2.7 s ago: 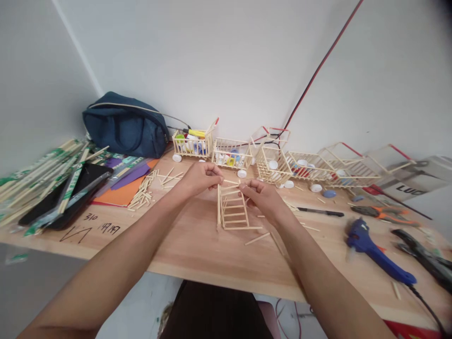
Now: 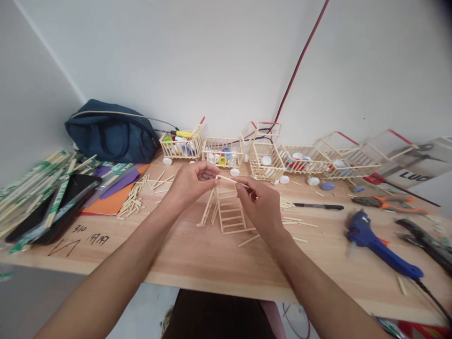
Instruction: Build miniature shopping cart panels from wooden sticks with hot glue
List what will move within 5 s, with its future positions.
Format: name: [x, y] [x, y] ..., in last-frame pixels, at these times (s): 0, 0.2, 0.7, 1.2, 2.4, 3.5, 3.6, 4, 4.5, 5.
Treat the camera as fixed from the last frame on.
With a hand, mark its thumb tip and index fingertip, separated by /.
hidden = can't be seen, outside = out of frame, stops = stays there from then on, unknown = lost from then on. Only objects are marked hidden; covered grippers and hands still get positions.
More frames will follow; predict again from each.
ladder-like wooden stick panel: [209, 207] [207, 208] [202, 205] [200, 207] stops
left hand: [224, 182]/[219, 175] [222, 182]/[219, 175] [220, 182]/[218, 175] [219, 185]/[218, 177] [217, 185]/[218, 179] [220, 187]/[218, 178] [219, 187]/[218, 178] [218, 187]/[218, 178] [220, 185]/[220, 184] [223, 183]/[217, 184]
right hand: [240, 186]/[233, 181] [239, 187]/[232, 185] [238, 186]/[232, 193] [235, 187]/[230, 196] [230, 189]/[225, 191] [230, 188]/[224, 189] [230, 188]/[223, 189] [229, 188]/[224, 189] [229, 187]/[223, 189] [276, 168]/[267, 165]

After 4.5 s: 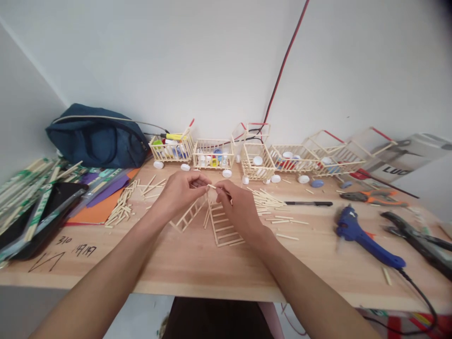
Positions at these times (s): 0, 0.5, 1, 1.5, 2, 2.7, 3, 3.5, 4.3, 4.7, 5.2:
right hand: [219, 190]/[214, 192] [265, 169]/[256, 166] [278, 174]/[271, 172] [274, 174]/[271, 175] [273, 173]/[270, 167] [272, 174]/[264, 168] [271, 173]/[264, 168] [272, 173]/[265, 168] [274, 173]/[268, 166] [277, 172]/[271, 164] [276, 174]/[270, 171]

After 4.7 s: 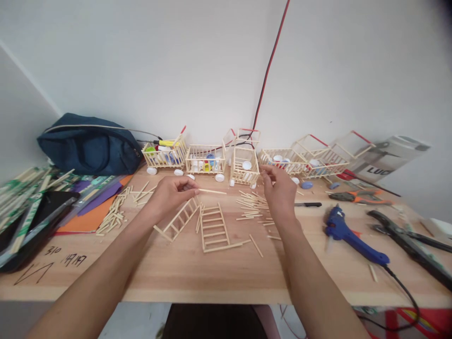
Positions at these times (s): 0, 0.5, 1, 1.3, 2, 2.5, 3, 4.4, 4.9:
ladder-like wooden stick panel: [179, 219] [179, 219] [180, 219] [179, 220] [178, 219] [179, 219] [190, 223] [185, 208] [187, 207]
left hand: [202, 192]/[197, 192] [201, 191]/[197, 191] [200, 192]/[198, 193] [199, 192]/[197, 192] [199, 192]/[198, 192] [201, 194]/[201, 191] [200, 203]/[198, 200] [202, 195]/[207, 187] [205, 192]/[208, 186]
right hand: [266, 175]/[261, 168] [265, 177]/[260, 174] [258, 175]/[253, 172] [258, 174]/[254, 170] [207, 195]/[204, 197] [208, 195]/[206, 197] [208, 196]/[206, 199] [216, 191]/[214, 197] [216, 191]/[214, 196]

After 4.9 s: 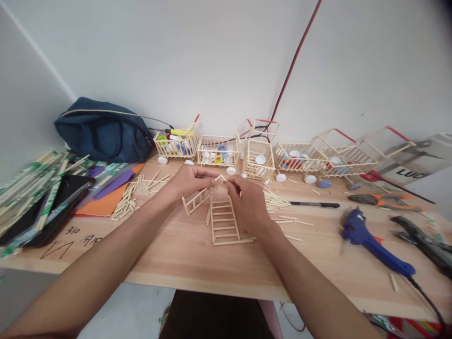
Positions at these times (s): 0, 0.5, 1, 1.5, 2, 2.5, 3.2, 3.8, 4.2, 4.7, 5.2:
right hand: [229, 184]/[225, 189] [225, 184]/[220, 187] [225, 186]/[217, 180] [225, 185]/[217, 181] [227, 185]/[217, 182] [226, 186]/[218, 183] [226, 185]/[217, 183] [225, 186]/[218, 187] [223, 186]/[217, 188] [220, 186]/[214, 190] [227, 180]/[224, 180]

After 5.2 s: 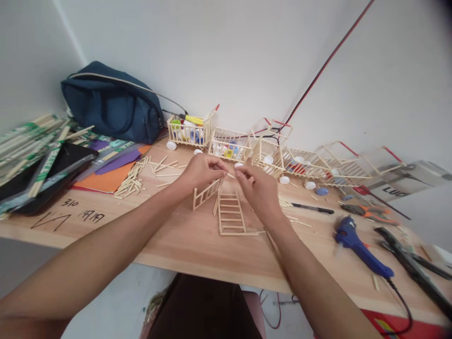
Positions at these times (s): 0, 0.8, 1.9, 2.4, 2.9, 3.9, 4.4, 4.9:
thin wooden stick: [232, 176] [235, 178] [234, 176] [235, 177] [231, 178] [234, 179] [234, 179] [238, 187]
right hand: [241, 172]/[236, 173] [265, 166]/[259, 162] [282, 167]/[283, 171] [291, 159]/[284, 162] [234, 181]/[234, 180] [239, 182]/[235, 186] [237, 182]/[232, 185] [236, 183]/[229, 188]

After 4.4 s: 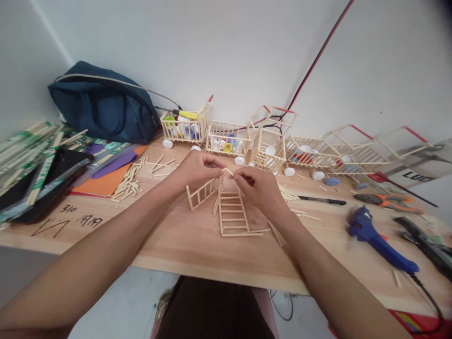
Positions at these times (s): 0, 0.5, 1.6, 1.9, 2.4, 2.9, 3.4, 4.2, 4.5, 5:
ladder-like wooden stick panel: [203, 193] [203, 193] [199, 192] [197, 189] [195, 187] [195, 184] [196, 183] [198, 182] [199, 180] [203, 176]
ladder-like wooden stick panel: [233, 213] [233, 213] [233, 213] [233, 213] [233, 213] [233, 213] [227, 208] [226, 206] stops
thin wooden stick: [232, 174] [238, 183] [237, 182] [234, 179] [230, 179] [229, 182] [232, 183] [237, 184] [241, 184] [230, 182]
left hand: [226, 173]/[227, 171] [228, 177]/[230, 174] [225, 175]/[226, 172] [223, 172]/[225, 170] [217, 172]/[221, 170] [216, 167]/[217, 164] [219, 167]/[219, 164] [220, 165]/[220, 162] [220, 162]/[218, 159] [214, 158]/[213, 153]
right hand: [237, 177]/[232, 181] [235, 179]/[228, 184] [234, 179]/[226, 183] [230, 177]/[225, 181] [226, 177]/[225, 184] [235, 187]/[233, 193] [236, 189]/[234, 197] [238, 184]/[234, 188] [238, 179]/[238, 187] [237, 184]/[237, 191]

